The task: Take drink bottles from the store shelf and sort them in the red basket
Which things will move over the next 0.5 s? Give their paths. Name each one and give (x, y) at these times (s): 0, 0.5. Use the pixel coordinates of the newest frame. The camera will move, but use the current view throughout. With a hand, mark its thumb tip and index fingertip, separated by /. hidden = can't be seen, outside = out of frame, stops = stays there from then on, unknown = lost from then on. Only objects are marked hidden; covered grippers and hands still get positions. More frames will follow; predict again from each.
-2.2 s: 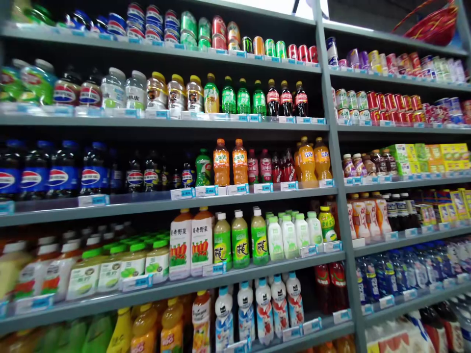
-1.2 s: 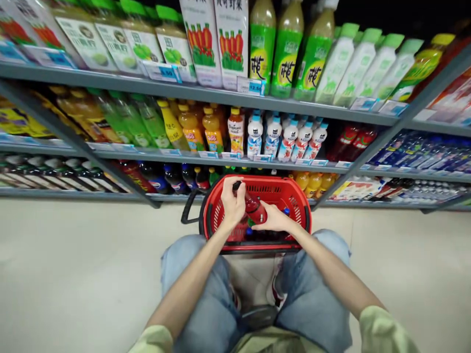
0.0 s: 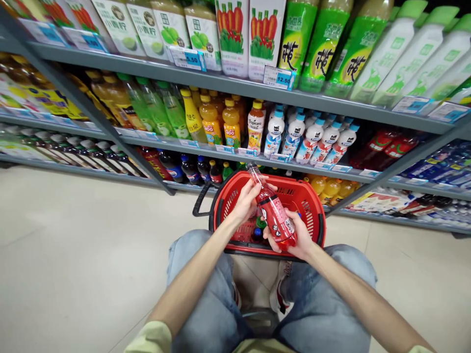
left hand: (261, 183)/(267, 178) (271, 195)/(274, 177)

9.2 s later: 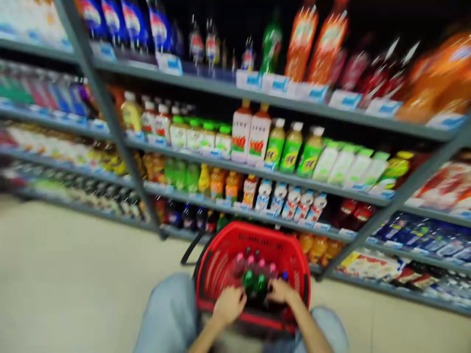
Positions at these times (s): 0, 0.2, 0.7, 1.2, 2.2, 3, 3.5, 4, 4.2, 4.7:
red Sting drink bottle with black cap: hidden (260, 256) (260, 256) (260, 256) (259, 256) (262, 247) (245, 275) (235, 280) (235, 277) (233, 274)
left hand: (248, 289)/(244, 289) (245, 295)/(244, 297) (247, 295)/(245, 299) (248, 295)/(246, 300) (245, 295)/(246, 299) (242, 293)/(245, 288) (251, 296)/(244, 273) (247, 294)/(240, 276) (243, 291)/(236, 276) (222, 276)/(235, 299)
right hand: (270, 275)/(272, 272) (272, 296)/(271, 289) (280, 291)/(276, 284) (272, 268)/(272, 264) (260, 256)/(264, 248) (271, 234)/(278, 222) (256, 247)/(268, 230) (248, 251)/(255, 236) (253, 245)/(258, 245) (255, 235)/(266, 245)

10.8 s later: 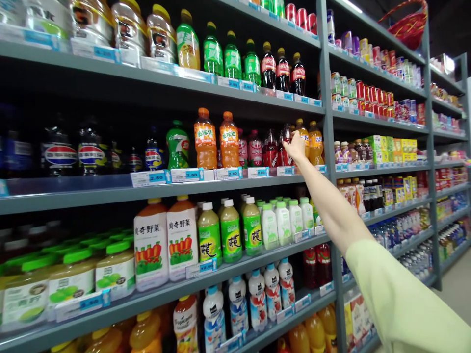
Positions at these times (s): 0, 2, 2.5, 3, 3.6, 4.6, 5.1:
right hand: (284, 142)/(290, 134) (285, 161)/(294, 157) (288, 158)/(297, 157) (294, 284)/(294, 283) outside outside unknown

